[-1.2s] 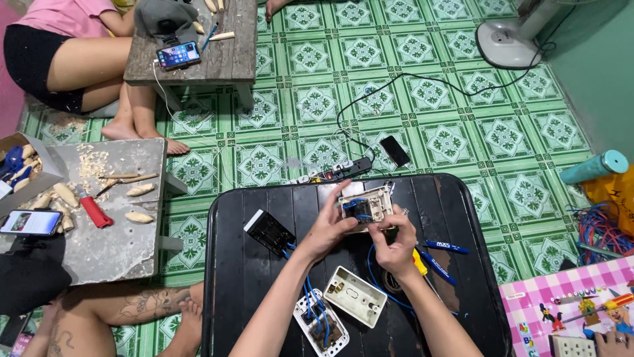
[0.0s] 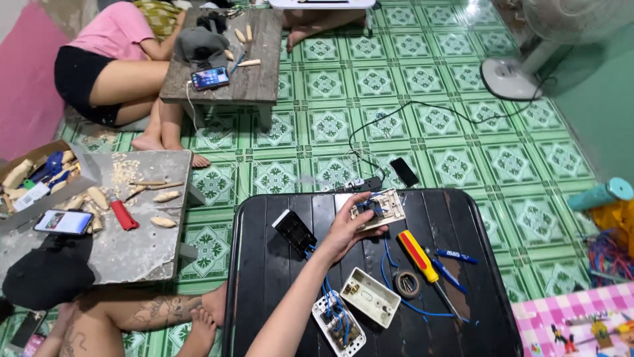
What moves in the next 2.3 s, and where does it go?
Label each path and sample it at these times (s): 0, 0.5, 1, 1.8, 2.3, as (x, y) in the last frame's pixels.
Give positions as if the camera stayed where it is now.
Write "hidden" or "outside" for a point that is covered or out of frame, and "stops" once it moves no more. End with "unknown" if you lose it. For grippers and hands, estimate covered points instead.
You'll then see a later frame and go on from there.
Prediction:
green-handled screwdriver: hidden (464, 233) (421, 220) stops

